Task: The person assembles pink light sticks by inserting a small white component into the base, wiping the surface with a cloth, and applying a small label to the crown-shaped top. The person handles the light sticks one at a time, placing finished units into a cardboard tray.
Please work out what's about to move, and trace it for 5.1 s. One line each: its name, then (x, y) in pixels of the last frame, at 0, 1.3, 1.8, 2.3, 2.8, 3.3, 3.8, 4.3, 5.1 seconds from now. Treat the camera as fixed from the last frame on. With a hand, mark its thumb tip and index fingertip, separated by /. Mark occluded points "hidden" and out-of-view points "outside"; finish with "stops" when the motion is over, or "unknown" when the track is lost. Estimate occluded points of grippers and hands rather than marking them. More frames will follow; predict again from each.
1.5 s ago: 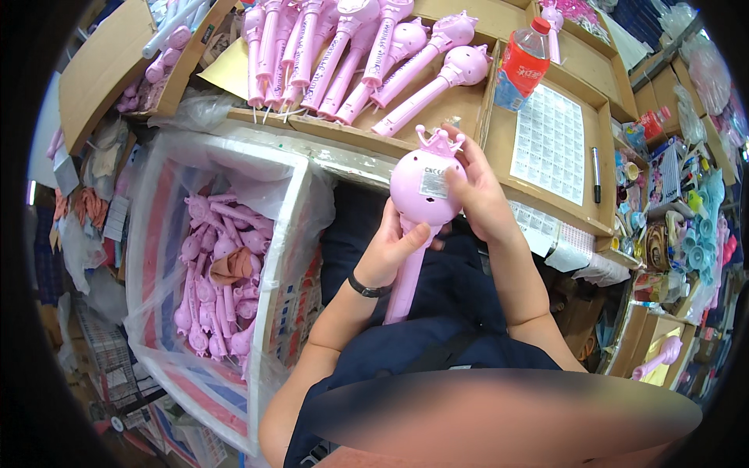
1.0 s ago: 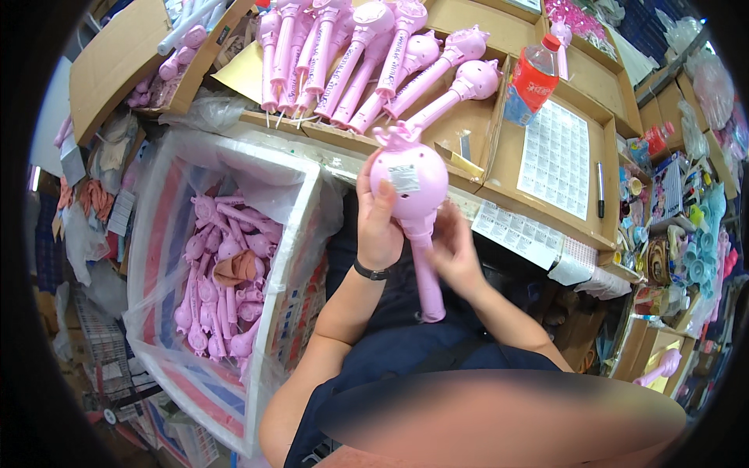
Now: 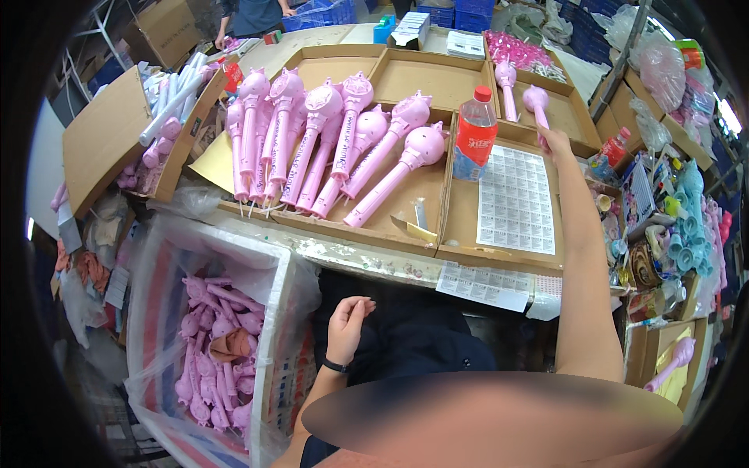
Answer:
pink crown light stick: (540, 115) hidden hidden hidden hidden hidden (530, 100) stops
pink crown light stick: (400, 171) (360, 292) (377, 295) (385, 298) (387, 298) (383, 298) (397, 303) (398, 304) hidden
small white label: hidden hidden hidden hidden hidden (496, 301) (423, 259) (407, 258) (406, 259)
left hand: (363, 302)/(368, 298) (359, 284)/(358, 274) (361, 285)/(375, 276) (375, 285)/(387, 275) (376, 285)/(387, 277) (363, 281)/(378, 273) (379, 287)/(396, 272) (379, 286)/(401, 277) unknown
right hand: (535, 120)/(535, 125) (500, 296)/(504, 283) (501, 291)/(503, 285) (499, 295)/(502, 286) (499, 293)/(503, 284) (493, 311)/(499, 307) (433, 256)/(436, 249) (412, 260)/(417, 250) (411, 259)/(417, 252)

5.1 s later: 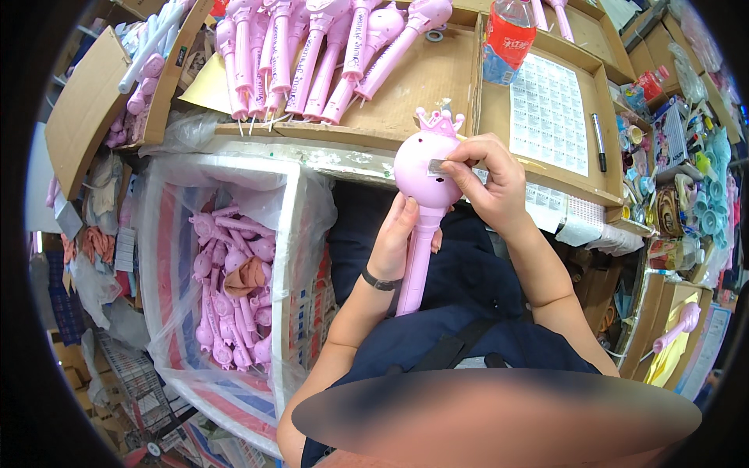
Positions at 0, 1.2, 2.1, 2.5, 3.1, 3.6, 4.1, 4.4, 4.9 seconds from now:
pink crown light stick: hidden (454, 229) (379, 215) (397, 225) (406, 204) (612, 47) (580, 22) stops
pink crown light stick: (359, 28) (359, 28) (359, 28) (359, 28) (359, 28) (359, 28) (359, 28) (360, 20) (337, 110)
small white label: (440, 166) hidden hidden hidden (396, 162) hidden hidden hidden hidden
right hand: (445, 167)/(453, 158) (413, 172)/(448, 104) (412, 271)/(419, 248) (440, 288)/(440, 266) (460, 281)/(463, 260) (597, 68)/(592, 82) (556, 72)/(559, 58) (555, 190)/(554, 184) (517, 213)/(523, 197)

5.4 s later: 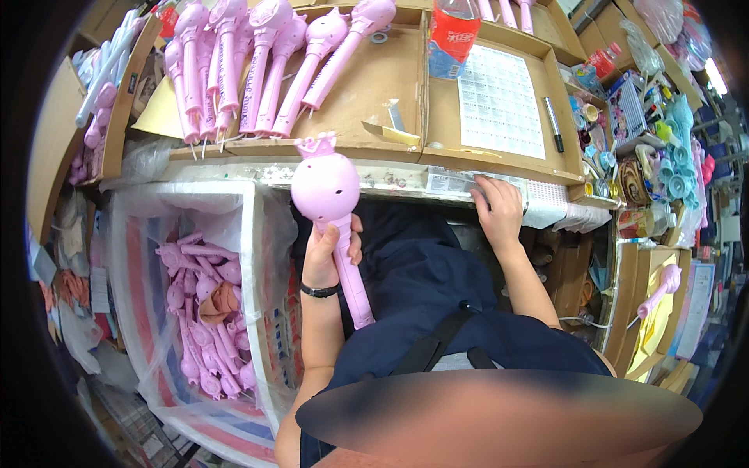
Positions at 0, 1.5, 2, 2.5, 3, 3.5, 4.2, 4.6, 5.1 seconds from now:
pink crown light stick: (338, 234) (379, 230) (382, 232) (380, 233) (379, 236) (377, 242) (386, 240) (355, 243) (355, 218)
small white label: hidden (431, 179) (400, 180) (396, 181) (398, 181) (388, 204) (380, 223) (355, 212) (363, 187)
small knife with yellow handle: (392, 133) (392, 133) (392, 133) (392, 133) (392, 133) (392, 133) (392, 133) (393, 133) (431, 126)
left hand: (327, 226)/(346, 215) (353, 206)/(376, 194) (358, 210)/(381, 196) (357, 211)/(377, 195) (356, 217)/(377, 197) (340, 236)/(382, 201) (370, 222)/(359, 174) (340, 213)/(332, 186) (348, 190)/(330, 169)
right hand: (476, 194)/(480, 181) (446, 182)/(447, 174) (405, 173)/(406, 165) (399, 179)/(405, 168) (416, 137)/(426, 110) (432, 162)/(395, 129) (412, 205)/(406, 164) (412, 145)/(412, 130) (420, 132)/(412, 119)

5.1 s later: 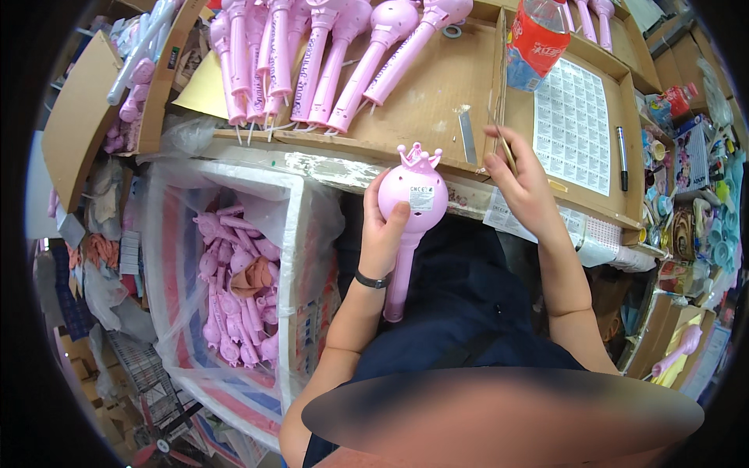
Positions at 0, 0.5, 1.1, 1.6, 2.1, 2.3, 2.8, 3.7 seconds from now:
pink crown light stick: (408, 234) (417, 228) (418, 227) (421, 231) (418, 228) (414, 220) (633, 16) outside
small white label: (421, 199) (439, 201) (440, 201) (443, 199) (433, 192) (394, 175) hidden hidden
small knife with yellow handle: (503, 146) (460, 152) (452, 157) (454, 146) (564, 119) (566, 133) stops
plastic bottle with red label: (536, 44) (536, 44) (536, 44) (536, 44) (536, 44) (536, 44) (536, 44) (535, 28)
left hand: (405, 202)/(388, 172) (424, 204)/(397, 174) (429, 204)/(397, 173) (434, 205)/(398, 172) (419, 194)/(398, 167) (367, 183)/(385, 151) (421, 237)/(427, 217) (407, 246)/(410, 236)
right hand: (492, 154)/(485, 136) (468, 164)/(470, 157) (463, 162)/(463, 157) (466, 160)/(468, 157) (551, 132)/(562, 126) (480, 210)/(501, 171) (603, 75)/(590, 79) (513, 23)/(563, 2)

